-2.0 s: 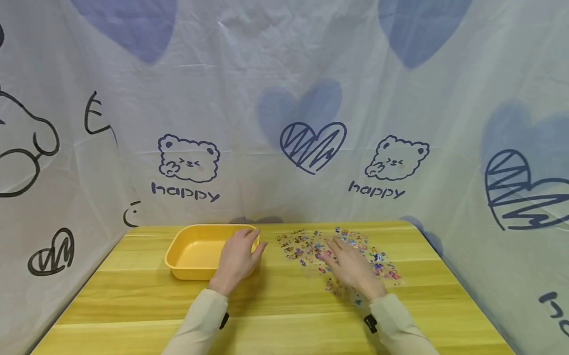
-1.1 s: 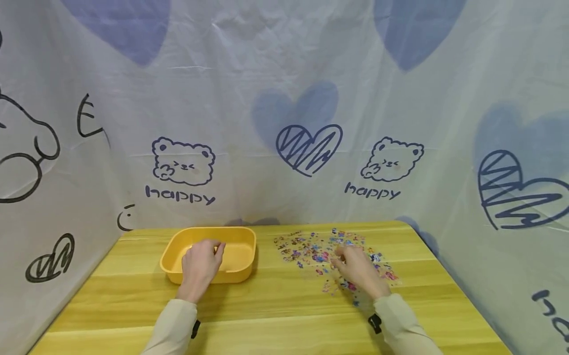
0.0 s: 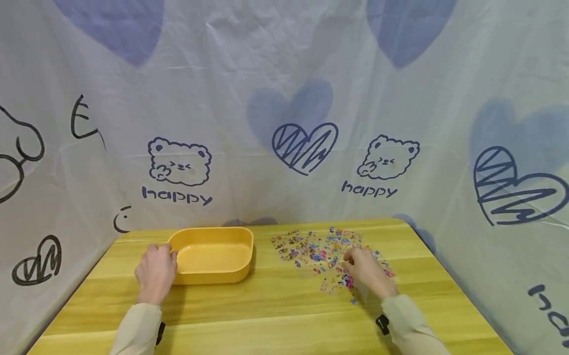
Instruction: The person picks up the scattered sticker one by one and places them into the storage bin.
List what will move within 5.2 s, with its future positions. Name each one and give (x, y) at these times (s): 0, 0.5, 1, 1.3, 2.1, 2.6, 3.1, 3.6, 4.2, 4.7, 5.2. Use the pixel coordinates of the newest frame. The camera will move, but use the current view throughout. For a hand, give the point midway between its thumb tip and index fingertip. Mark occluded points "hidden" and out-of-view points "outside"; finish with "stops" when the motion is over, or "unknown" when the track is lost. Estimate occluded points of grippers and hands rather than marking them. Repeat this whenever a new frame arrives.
clear sheet of colorful stickers: (371, 268) (371, 268) (371, 268) (371, 268) (372, 268) (374, 263) (382, 259) (395, 244) (389, 236) (362, 236) (335, 238)
left hand: (179, 248) (169, 251) (166, 250) (166, 250) (167, 251) (167, 253) stops
right hand: (337, 260) (343, 262) (351, 264) (360, 263) (386, 273) (385, 272) (395, 258) (407, 243) (401, 236) (379, 234) (351, 236)

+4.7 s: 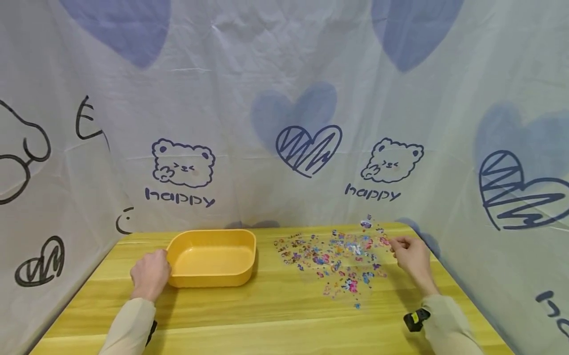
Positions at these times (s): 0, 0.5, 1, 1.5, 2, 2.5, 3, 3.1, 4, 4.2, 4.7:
clear sheet of colorful stickers: (368, 240) (342, 243) (314, 244) (297, 240) (282, 236) (266, 233) (251, 232) (242, 235) (222, 247) (217, 250) (209, 258)
right hand: (383, 238) (354, 239) (330, 243) (313, 238) (296, 234) (279, 233) (261, 234) (255, 236) (233, 243) (227, 246) (224, 255)

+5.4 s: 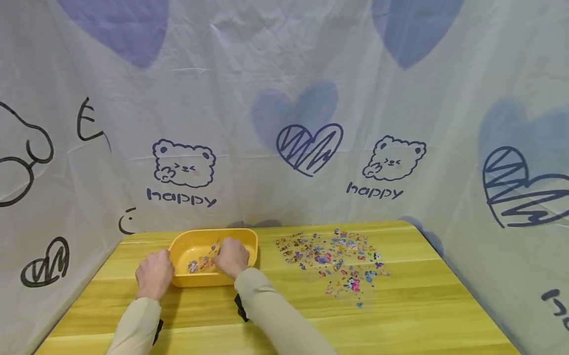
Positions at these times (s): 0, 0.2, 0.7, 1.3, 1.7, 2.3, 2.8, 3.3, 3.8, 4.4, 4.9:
right hand: (219, 256) (222, 256) (225, 257) (231, 252) (243, 251) (269, 252) (288, 255) (316, 255) (344, 255) (365, 256) (379, 260)

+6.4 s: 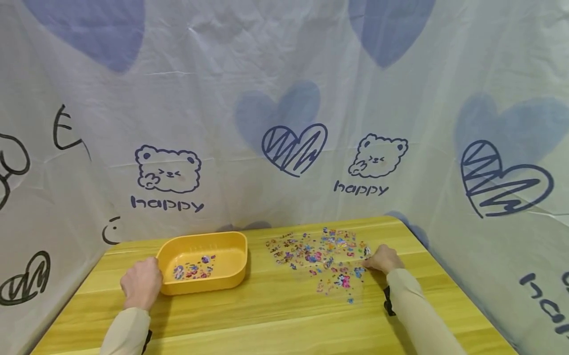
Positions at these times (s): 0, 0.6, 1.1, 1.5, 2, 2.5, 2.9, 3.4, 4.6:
clear sheet of colorful stickers: (355, 254) (365, 251) (383, 239) (375, 237) (354, 237) (338, 238) (324, 239) (312, 237) (245, 241)
right hand: (362, 260) (374, 249) (392, 240) (386, 237) (366, 238) (351, 240) (337, 237) (323, 237) (258, 242)

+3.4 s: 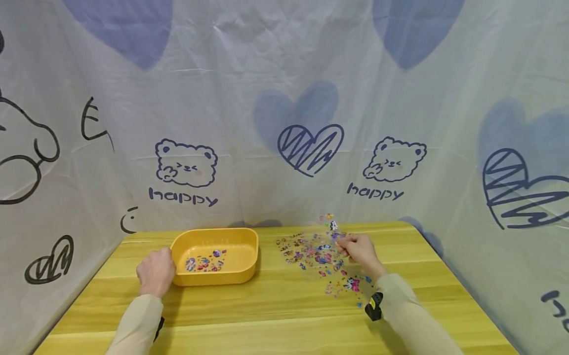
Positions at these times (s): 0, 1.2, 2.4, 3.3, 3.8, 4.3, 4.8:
clear sheet of colorful stickers: (324, 238) (257, 238) (223, 243) (212, 256) stops
right hand: (334, 239) (270, 240) (238, 247) (234, 253) (236, 255) (244, 250) (260, 251)

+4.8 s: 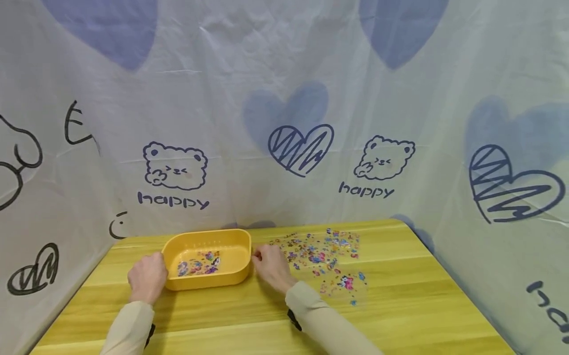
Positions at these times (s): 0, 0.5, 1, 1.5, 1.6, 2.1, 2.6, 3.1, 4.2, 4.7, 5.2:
clear sheet of colorful stickers: (344, 282) (344, 282) (344, 282) (344, 282) (344, 282) (344, 282) (344, 282) (344, 282) (347, 287) (328, 280) (311, 259)
right hand: (253, 253) (276, 260) (301, 258) (335, 262) (340, 263) (353, 269) (355, 271) (355, 271) (360, 269) (343, 263) (328, 250)

